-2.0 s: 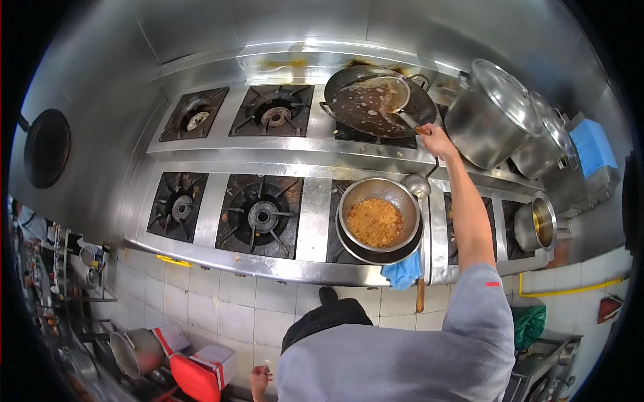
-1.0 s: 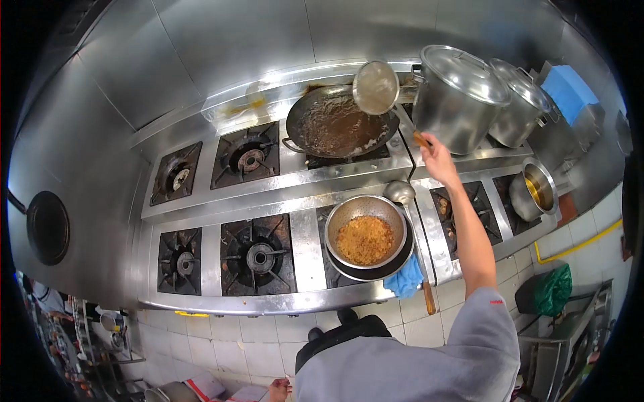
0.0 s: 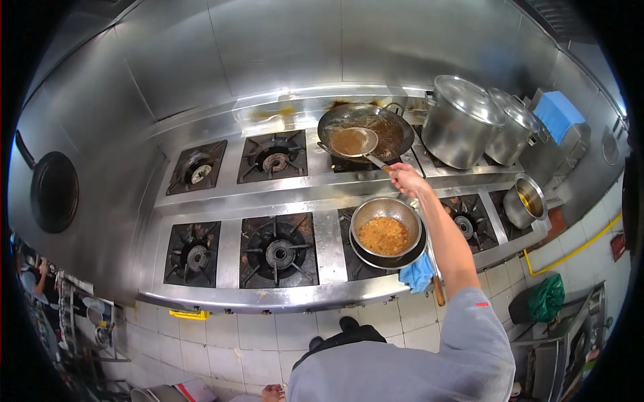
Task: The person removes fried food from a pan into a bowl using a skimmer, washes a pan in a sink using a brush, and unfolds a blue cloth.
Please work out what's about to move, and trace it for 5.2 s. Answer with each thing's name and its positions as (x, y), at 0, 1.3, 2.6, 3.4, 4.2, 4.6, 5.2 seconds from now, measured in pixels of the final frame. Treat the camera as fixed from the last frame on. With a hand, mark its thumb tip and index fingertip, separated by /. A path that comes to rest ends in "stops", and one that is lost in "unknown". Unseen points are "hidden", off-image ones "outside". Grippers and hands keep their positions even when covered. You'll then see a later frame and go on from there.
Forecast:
mesh skimmer with wooden handle: (357, 145) (401, 168) (386, 232) (386, 232) hidden hidden hidden
left hand: (276, 386)/(280, 387) (266, 383)/(268, 386) (349, 354)/(346, 356) (405, 331)/(395, 335) (461, 388)/(451, 383) (489, 365)/(489, 364) (566, 374)/(566, 372)
right hand: (391, 172)/(389, 168) (413, 260)/(417, 249) (458, 316)/(445, 307) outside outside outside outside

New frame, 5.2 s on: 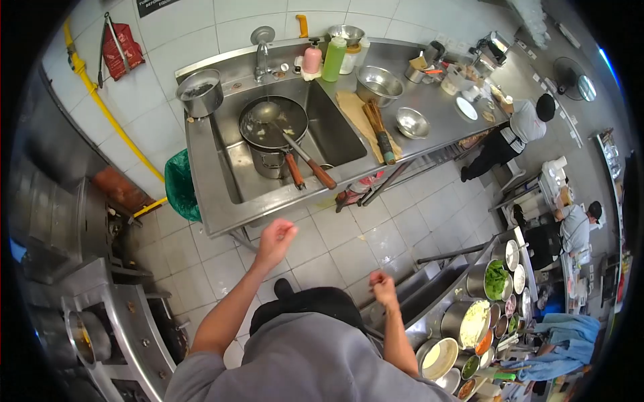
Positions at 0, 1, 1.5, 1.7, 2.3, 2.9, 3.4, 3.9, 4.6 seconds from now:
long metal ladle with wooden handle: (294, 146) (277, 133) (275, 127) (277, 127) (277, 126) (278, 127) (263, 139) (262, 142) (258, 131)
bamboo wok brush with dark handle: (379, 131) (365, 116) (282, 101) (285, 101) (296, 96) (302, 105) (308, 86) (288, 112) (305, 73)
left hand: (295, 229)/(291, 227) (297, 149)/(292, 150) (290, 143)/(287, 142) (294, 143)/(290, 142) (292, 146)/(289, 143) (289, 149)/(286, 148) (272, 164)/(264, 161) (269, 167)/(259, 162) (255, 170)/(247, 152)
right hand: (373, 280)/(370, 276) (371, 133)/(366, 129) (299, 116)/(294, 96) (303, 113)/(295, 95) (318, 106)/(307, 90) (322, 117)/(315, 98) (323, 106)/(321, 86) (320, 121)/(308, 104) (325, 79)/(312, 67)

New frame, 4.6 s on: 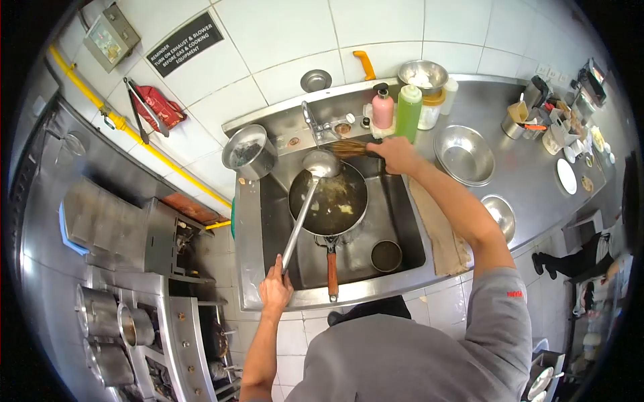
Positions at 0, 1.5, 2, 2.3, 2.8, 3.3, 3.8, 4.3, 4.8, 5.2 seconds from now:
long metal ladle with wooden handle: (301, 219) (287, 210) (286, 208) (289, 219) (296, 224) (309, 235) (260, 258) (252, 254) (247, 256) (247, 256)
bamboo wok brush with dark handle: (360, 149) (353, 149) (355, 160) (361, 155) (339, 164) (331, 190) (387, 207) (394, 216) (400, 220) (413, 229)
left hand: (286, 272)/(278, 254) (279, 262)/(272, 248) (285, 260)/(279, 246) (292, 267)/(289, 255) (298, 266)/(299, 259) (302, 261)/(319, 259) (268, 294)/(261, 294) (257, 288)/(250, 289) (298, 277)/(287, 270) (342, 263)/(334, 264)
right hand: (384, 161)/(367, 144) (377, 168)/(365, 148) (381, 173)/(375, 153) (379, 181)/(378, 159) (363, 190)/(366, 168) (354, 210)/(353, 191) (402, 232)/(399, 225) (407, 242)/(406, 231) (412, 246)/(412, 236) (424, 256)/(423, 245)

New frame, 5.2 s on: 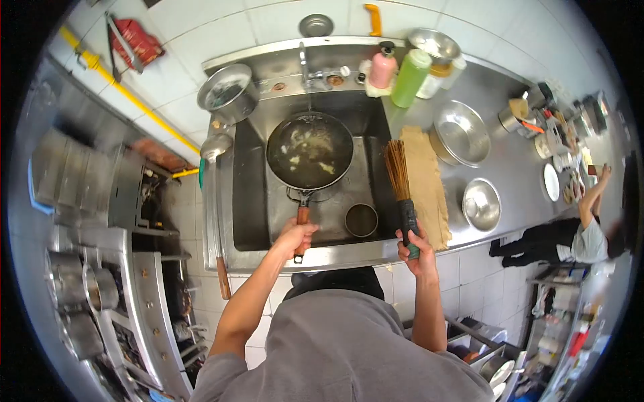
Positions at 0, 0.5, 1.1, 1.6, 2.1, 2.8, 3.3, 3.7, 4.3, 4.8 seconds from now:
bamboo wok brush with dark handle: (404, 198) (423, 210) (415, 196) (322, 174) (306, 140) (314, 147) (322, 157) (299, 154) (304, 149) (291, 145)
black pan with wooden handle: (309, 151) (309, 161) (295, 152) (313, 154) (309, 143) stops
left hand: (320, 225)/(311, 224) (300, 241)/(295, 239) (263, 240)/(257, 236) (303, 217)/(303, 230) (303, 199)/(304, 216) stops
right hand: (412, 229)/(411, 216) (428, 241)/(429, 228) (415, 229)/(418, 213) (342, 182)/(337, 168) (327, 159)/(321, 142) (336, 152)/(322, 144) (341, 161)/(333, 151) (314, 171)/(316, 168) (319, 164)/(314, 158) (309, 164)/(303, 144)

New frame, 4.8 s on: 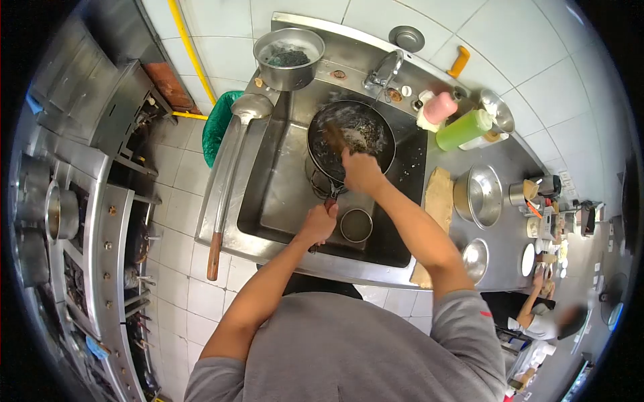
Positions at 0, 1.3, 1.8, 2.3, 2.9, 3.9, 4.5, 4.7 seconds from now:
bamboo wok brush with dark handle: (340, 144) (342, 166) (384, 173) (373, 127) (375, 139) (436, 139) (397, 256) (407, 251)
left hand: (336, 204)/(329, 221) (334, 203)/(327, 215) (334, 201)/(325, 219) (329, 199)/(321, 215) (329, 199)/(320, 212) (330, 199)/(322, 212) (339, 206)/(329, 203) (332, 215)/(323, 213)
right hand: (351, 171)/(352, 147) (367, 189)/(356, 161) (408, 188)/(388, 170) (382, 163)/(386, 130) (377, 165)/(378, 139) (449, 174)/(449, 140) (411, 291)/(412, 264) (412, 290)/(423, 273)

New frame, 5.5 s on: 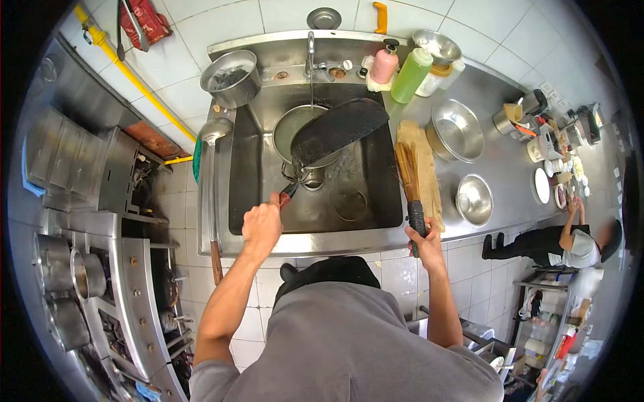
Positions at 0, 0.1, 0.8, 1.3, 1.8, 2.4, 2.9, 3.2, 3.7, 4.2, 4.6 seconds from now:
bamboo wok brush with dark handle: (412, 196) (410, 195) (320, 127) (296, 149) (326, 138) (306, 143) (316, 150) (341, 151) (324, 152) (299, 127) (314, 152)
black pan with wooden handle: (339, 131) (331, 125) (299, 132) (295, 130) (300, 130) (306, 130) (313, 130) (315, 130) (319, 131) (316, 125) (306, 124)
left hand: (275, 217)/(273, 203) (273, 213)/(269, 200) (297, 182)/(297, 200) (295, 179)/(296, 200) (295, 184)/(295, 203) (278, 181)/(275, 192) (280, 182)/(276, 186) unknown
right hand: (408, 227)/(417, 221) (407, 227)/(419, 218) (328, 140)/(330, 135) (316, 155)/(309, 142) (343, 146)/(333, 130) (337, 152)/(319, 139) (352, 161)/(326, 150) (371, 148)/(342, 144) (359, 160)/(335, 152) (294, 141)/(304, 125) (319, 152)/(314, 144)

